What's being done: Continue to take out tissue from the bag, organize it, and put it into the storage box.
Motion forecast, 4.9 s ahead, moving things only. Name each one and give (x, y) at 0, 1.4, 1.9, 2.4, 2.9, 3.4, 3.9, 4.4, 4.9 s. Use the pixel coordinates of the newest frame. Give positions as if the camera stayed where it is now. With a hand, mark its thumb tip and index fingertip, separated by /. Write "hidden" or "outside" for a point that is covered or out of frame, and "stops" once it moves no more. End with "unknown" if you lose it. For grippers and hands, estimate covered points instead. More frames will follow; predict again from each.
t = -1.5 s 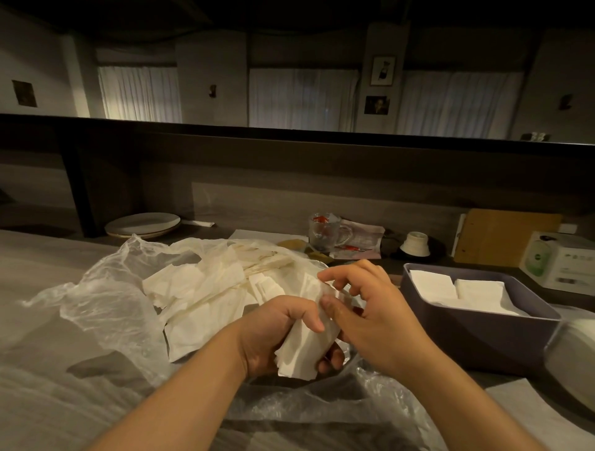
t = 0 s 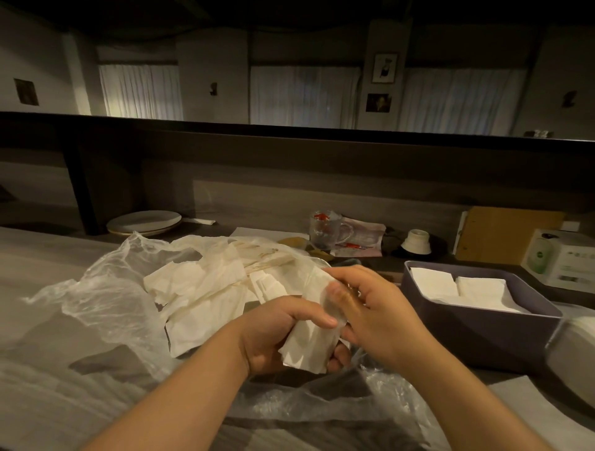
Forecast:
stack of folded white tissues: (311, 330) (228, 279) (232, 283) (240, 285) stops
white tissue: hidden hidden (288, 354) (267, 374) (265, 367) (279, 350) (285, 321) (278, 336) (272, 355)
left hand: (339, 326)/(358, 324) (230, 251)/(257, 247) (234, 252)/(262, 248) (242, 256)/(268, 254) (242, 254)/(268, 252) (242, 256)/(269, 254) (249, 258)/(277, 260) stops
right hand: (328, 285)/(316, 266) (287, 284)/(279, 267) (307, 334)/(286, 312) (263, 396)/(265, 356) (260, 396)/(260, 356) (273, 358)/(262, 350) (283, 315)/(285, 288) (271, 332)/(276, 322) (264, 359)/(258, 337)

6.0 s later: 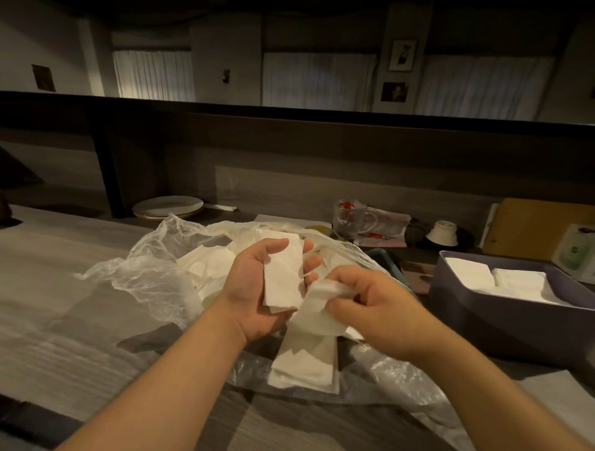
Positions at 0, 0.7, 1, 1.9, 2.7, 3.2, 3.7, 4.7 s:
stack of folded white tissues: (284, 272) (308, 305) (307, 290) (280, 275) (279, 274) (279, 273) (281, 273) (305, 301)
white tissue: (305, 361) (305, 361) (305, 361) (302, 355) (299, 356) (301, 338) (304, 328) (329, 309)
left hand: (292, 245)/(316, 249) (341, 280)/(362, 288) (319, 248)/(348, 267) (289, 245)/(306, 249) (288, 244)/(305, 249) (287, 243)/(306, 249) (288, 242)/(307, 248) (328, 248)/(354, 275)
right hand: (325, 301)/(312, 299) (327, 271)/(326, 238) (295, 325)/(298, 262) (296, 376)/(286, 341) (316, 368)/(285, 336) (302, 331)/(297, 338) (306, 337)/(287, 304) (336, 261)/(336, 242)

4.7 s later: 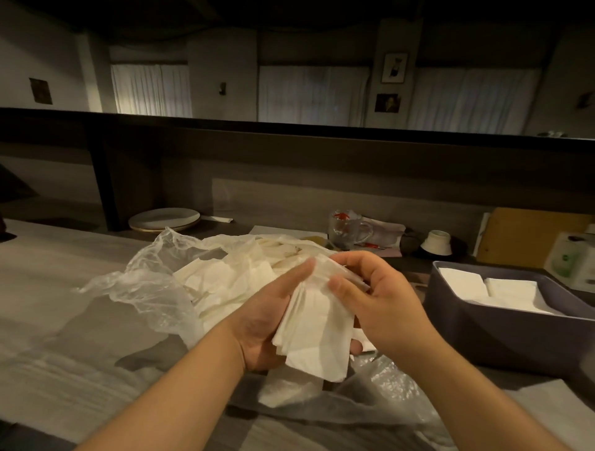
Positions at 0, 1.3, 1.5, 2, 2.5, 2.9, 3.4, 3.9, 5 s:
stack of folded white tissues: (299, 316) (308, 324) (308, 323) (308, 326) (311, 324) (287, 294) (278, 286) (277, 289) (281, 282)
white tissue: (290, 387) (290, 387) (290, 387) (290, 387) (290, 387) (290, 387) (290, 387) (270, 371) (304, 341)
left hand: (322, 263)/(348, 290) (336, 309)/(356, 318) (334, 308)/(355, 319) (338, 311)/(354, 323) (344, 318)/(359, 321) (299, 253)/(319, 265) (285, 252)/(303, 256) (284, 256)/(302, 259) (295, 260)/(314, 263)
right hand: (330, 276)/(329, 256) (321, 286)/(330, 271) (319, 286)/(326, 267) (323, 289)/(329, 289) (327, 282)/(318, 266) (338, 284)/(337, 270) (294, 412)/(279, 352) (285, 368)/(276, 360) (306, 309)/(298, 306)

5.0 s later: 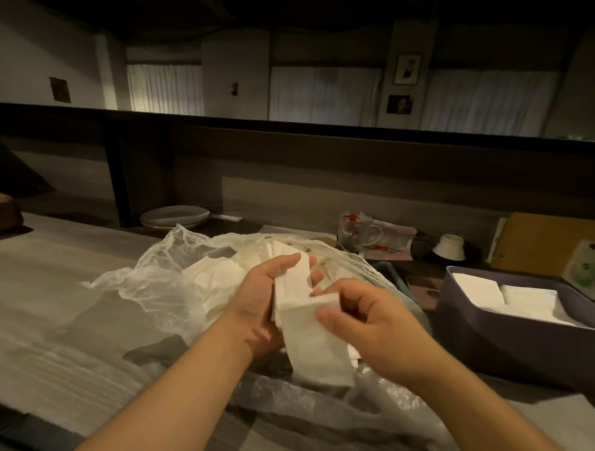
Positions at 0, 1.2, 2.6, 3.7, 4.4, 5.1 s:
stack of folded white tissues: (292, 281) (294, 289) (292, 291) (314, 324) (317, 311) (320, 322)
white tissue: hidden (338, 340) (349, 322) (336, 312) (335, 317) (339, 305)
left hand: (307, 259)/(326, 263) (308, 254)/(322, 259) (308, 259)/(318, 260) (342, 267)/(369, 297) (353, 293)/(362, 288) (346, 276)/(366, 287)
right hand: (317, 309)/(309, 306) (323, 364)/(317, 322) (355, 281)/(350, 281) (359, 260)/(354, 255) (348, 266)/(346, 262) (348, 267)/(348, 265)

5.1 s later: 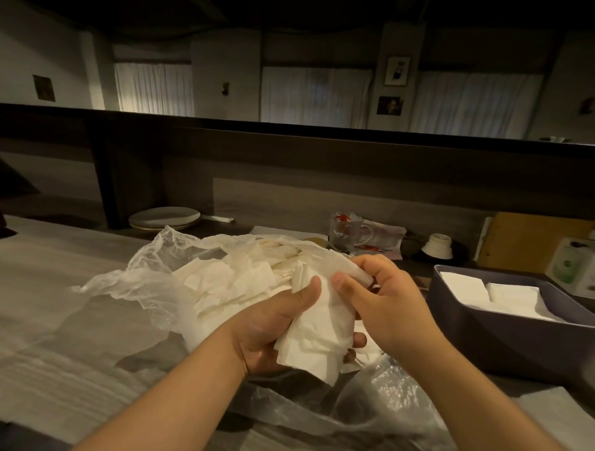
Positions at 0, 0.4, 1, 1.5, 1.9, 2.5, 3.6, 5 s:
stack of folded white tissues: (309, 324) (307, 312) (312, 301) (292, 295) (290, 294) (329, 328) (524, 393) (501, 386)
white tissue: (327, 307) (358, 298) (316, 299) hidden hidden hidden hidden hidden
left hand: (334, 278)/(354, 288) (311, 264)/(346, 296) (328, 285)/(348, 289) (303, 262)/(315, 266) (297, 260)/(306, 266) (356, 286)/(361, 295) (539, 422)/(506, 339) (501, 400)/(498, 349)
right hand: (337, 269)/(336, 266) (371, 256)/(356, 249) (334, 269)/(342, 264) (309, 301)/(303, 298) (327, 308)/(324, 310) (332, 273)/(339, 262) (540, 411)/(552, 324) (525, 409)/(541, 348)

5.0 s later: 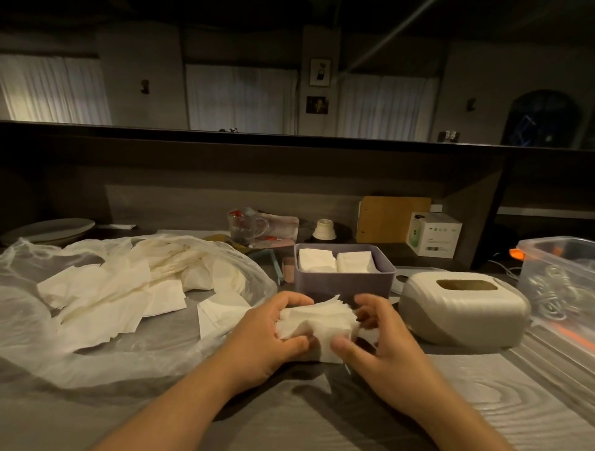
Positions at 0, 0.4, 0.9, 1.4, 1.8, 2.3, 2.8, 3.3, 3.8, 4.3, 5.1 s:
stack of folded white tissues: (317, 328) (325, 339) (307, 332) (320, 338) (328, 343) (313, 341) (323, 341) (313, 346) (306, 343) (322, 342) (325, 341)
left hand: (317, 338)/(316, 302) (332, 360)/(324, 300) (330, 356)/(326, 316) (330, 344)/(324, 307) (324, 340)/(321, 316) (330, 349)/(326, 316) (322, 348)/(321, 315) (319, 384)/(328, 307) (322, 381)/(324, 303) (322, 369)/(319, 299) (333, 380)/(327, 299)
right hand: (327, 340)/(349, 296) (335, 356)/(331, 302) (305, 317)/(306, 320) (326, 299)/(322, 300) (358, 262)/(353, 258) (322, 319)/(312, 311) (369, 262)/(360, 256) (311, 327)/(305, 304) (315, 329)/(309, 323) (317, 382)/(342, 280) (325, 372)/(328, 301)

